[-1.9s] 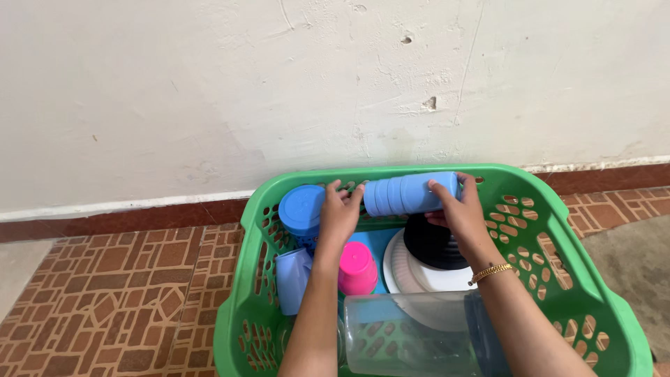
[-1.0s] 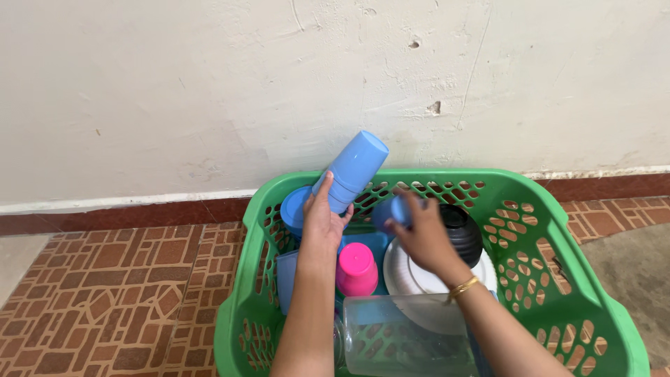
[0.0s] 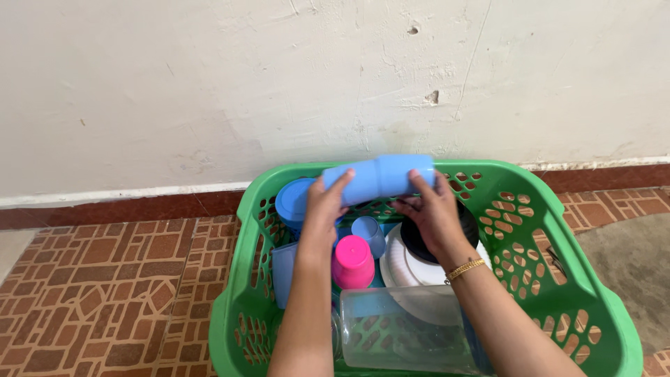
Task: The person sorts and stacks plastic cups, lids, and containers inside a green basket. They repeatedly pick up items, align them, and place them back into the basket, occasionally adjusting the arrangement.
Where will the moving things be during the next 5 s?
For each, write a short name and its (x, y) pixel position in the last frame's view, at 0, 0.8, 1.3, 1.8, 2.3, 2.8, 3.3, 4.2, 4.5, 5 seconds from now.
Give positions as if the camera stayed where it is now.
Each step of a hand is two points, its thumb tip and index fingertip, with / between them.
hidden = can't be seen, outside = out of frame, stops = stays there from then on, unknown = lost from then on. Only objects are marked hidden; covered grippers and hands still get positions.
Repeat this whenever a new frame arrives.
light blue plastic cup: (404, 174) (368, 230) (368, 230) (368, 230) hidden hidden hidden hidden hidden hidden
light blue plastic cup: (358, 181) (350, 168) (380, 182) (397, 178) (357, 218) (359, 226) hidden hidden hidden hidden
light blue plastic cup: (331, 180) (319, 179) (345, 183) (325, 164) (328, 164) (382, 180) (361, 214) (366, 225) stops
periwinkle plastic mug with handle: (285, 274) (285, 274) (285, 274) (285, 274) (285, 274) (285, 274) (308, 278) (305, 261) (310, 192) (372, 205)
left hand: (350, 173)/(344, 170) (320, 165)/(328, 167) (351, 166)/(363, 170) (301, 158)/(312, 157) (298, 163)/(310, 162) (346, 172)/(356, 176) (298, 241)/(295, 236) (320, 233)/(282, 223) (290, 164)/(271, 180) (349, 171)/(349, 182)
right hand: (416, 173)/(419, 166) (409, 188)/(408, 176) (403, 185)/(400, 173) (402, 183)/(428, 160) (372, 239)/(357, 201) (391, 190)/(407, 164) (367, 228)/(358, 199) (365, 230)/(358, 207) (399, 191)/(387, 186) (430, 188)/(387, 184)

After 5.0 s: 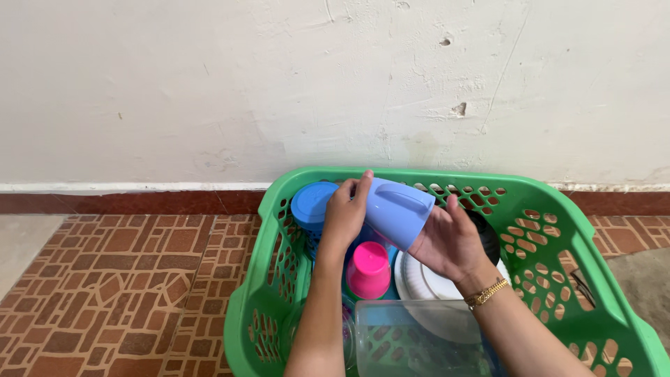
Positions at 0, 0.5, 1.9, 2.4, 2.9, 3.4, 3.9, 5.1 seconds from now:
periwinkle plastic mug with handle: (396, 212) (400, 206) (418, 205) (414, 203) (416, 203) (411, 204) (416, 199) (425, 216)
left hand: (371, 177)/(368, 188) (383, 189)/(372, 192) (399, 180)/(394, 188) (386, 178)/(386, 187) (396, 180)/(389, 192) (392, 179)/(386, 188) (394, 173)/(393, 170) (418, 207)/(412, 180)
right hand: (455, 198)/(410, 191) (389, 227)/(387, 211) (419, 198)/(406, 193) (431, 215)/(406, 194) (405, 220)/(397, 202) (406, 223)/(403, 202) (396, 230)/(391, 209) (447, 186)/(424, 188)

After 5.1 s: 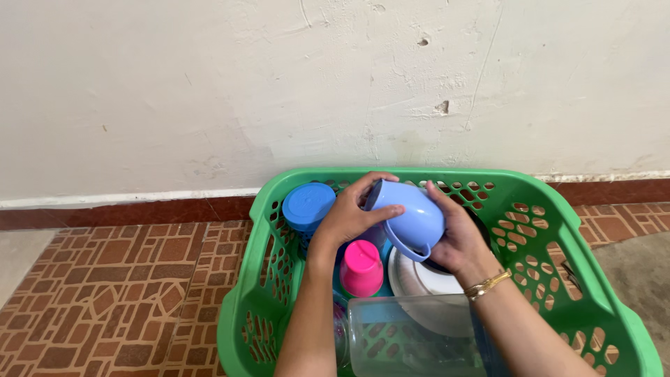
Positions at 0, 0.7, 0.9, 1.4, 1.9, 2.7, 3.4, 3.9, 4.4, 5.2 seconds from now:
periwinkle plastic mug with handle: (407, 216) (408, 215) (396, 214) (324, 261) (340, 271) (348, 266) (344, 274) stops
round blue lid: (309, 203) (309, 203) (309, 203) (309, 203) (309, 203) (309, 203) (315, 199) (301, 174) (386, 209) (400, 207)
pink plastic cup: (361, 268) (361, 268) (361, 268) (361, 268) (376, 259) (382, 260) (380, 263) (380, 260) (385, 265) (385, 265)
left hand: (402, 207)/(396, 181) (384, 191)/(376, 194) (369, 180)/(351, 177) (329, 245)/(303, 220) (344, 258)/(312, 209) (351, 245)/(307, 218) (348, 214)/(315, 184) (307, 188)/(290, 176) (367, 196)/(364, 191) (378, 204)/(369, 199)
right hand: (431, 185)/(410, 188) (398, 209)/(390, 203) (438, 181)/(402, 186) (398, 206)/(393, 205) (372, 269)/(370, 227) (378, 272)/(384, 229) (376, 273)/(385, 232) (370, 261)/(382, 232) (399, 211)/(395, 206) (412, 201)/(413, 202)

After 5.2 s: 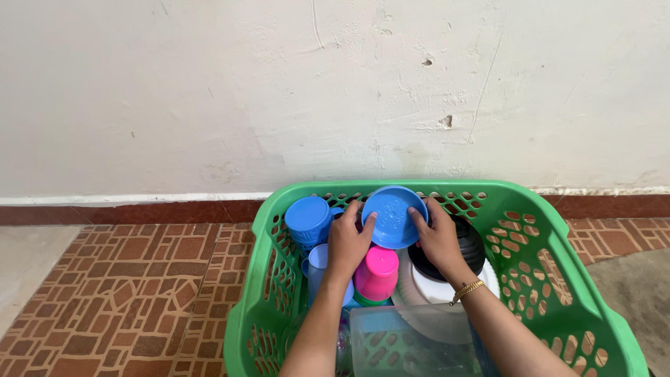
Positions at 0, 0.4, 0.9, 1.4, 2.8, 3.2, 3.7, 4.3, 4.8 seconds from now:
light blue plastic cup: (371, 231) (371, 231) (371, 231) (371, 231) (371, 231) (371, 229) (361, 201) (386, 210) (389, 218)
round blue lid: (395, 217) (386, 210) (399, 212) (403, 200) (299, 222) stops
blue mug with cartoon print: (310, 223) (310, 223) (310, 223) (330, 224) hidden hidden hidden hidden (329, 223)
left hand: (377, 214)/(368, 208) (371, 212)/(365, 199) (356, 225)/(350, 189) (349, 236)/(315, 198) (355, 217)/(344, 193) (378, 232)/(377, 206) (343, 187)/(340, 177) (379, 205)/(367, 186) (395, 218)/(381, 191)
right hand: (410, 211)/(411, 212) (401, 211)/(400, 208) (430, 204)/(424, 194) (432, 203)/(433, 197) (409, 216)/(404, 212) (408, 218)/(402, 216) (419, 201)/(404, 210) (412, 208)/(398, 213) (410, 208)/(394, 218)

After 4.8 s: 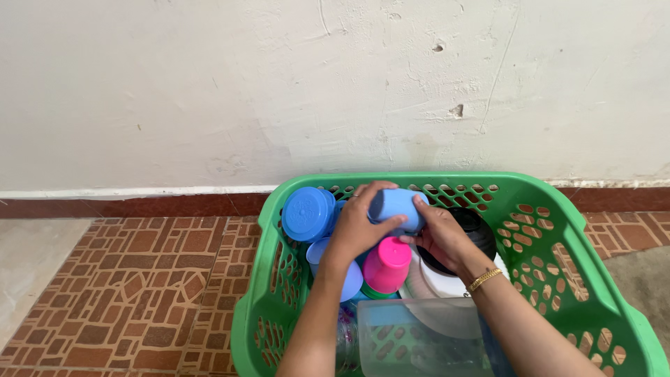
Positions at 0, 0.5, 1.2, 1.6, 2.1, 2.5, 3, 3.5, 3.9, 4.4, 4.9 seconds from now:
light blue plastic cup: (399, 209) (396, 215) (374, 198) (379, 219) (377, 208) stops
round blue lid: (309, 214) (309, 214) (309, 214) (309, 214) (303, 185) (407, 207) (398, 213) (405, 224) (403, 212) (400, 219) (408, 208)
left hand: (403, 211)/(389, 183) (399, 206)/(385, 195) (388, 203)/(359, 179) (383, 214)/(370, 195) (302, 195)/(287, 170) (417, 228)/(403, 182) (397, 198)/(376, 181) (385, 194)/(389, 217) (364, 203)/(385, 200) (383, 194)/(382, 199) (400, 203)/(389, 198)
right hand: (419, 200)/(402, 210) (409, 207)/(391, 219) (447, 189)/(428, 197) (435, 196)/(428, 214) (422, 199)/(419, 204) (429, 187)/(417, 187) (404, 218)/(398, 196) (422, 192)/(404, 200) (409, 205)/(401, 196) (406, 211)/(399, 201) (421, 197)/(410, 195)

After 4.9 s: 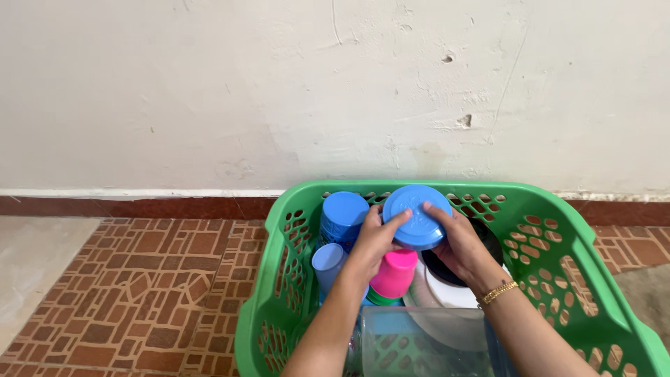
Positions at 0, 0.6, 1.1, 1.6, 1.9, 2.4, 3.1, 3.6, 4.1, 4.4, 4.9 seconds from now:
round blue lid: (417, 216) (401, 206) (404, 210) (400, 214) (416, 216) (408, 223) (410, 240) (408, 216) (407, 211) (406, 214) (423, 206)
left hand: (407, 211)/(396, 205) (374, 195)/(383, 204) (395, 199)/(388, 205) (390, 200)/(383, 199) (415, 231)/(400, 207) (410, 227)/(387, 199) (411, 244)/(397, 213) (404, 222)/(384, 197) (404, 221)/(385, 208) (394, 203)/(388, 214) (380, 196)/(358, 191)
right hand: (428, 206)/(417, 204) (416, 215)/(409, 201) (412, 227)/(412, 199) (412, 219)/(407, 203) (428, 202)/(421, 201) (419, 212)/(415, 195) (412, 218)/(405, 213) (417, 213)/(418, 201) (414, 218)/(420, 192) (407, 229)/(421, 187) (440, 199)/(439, 194)

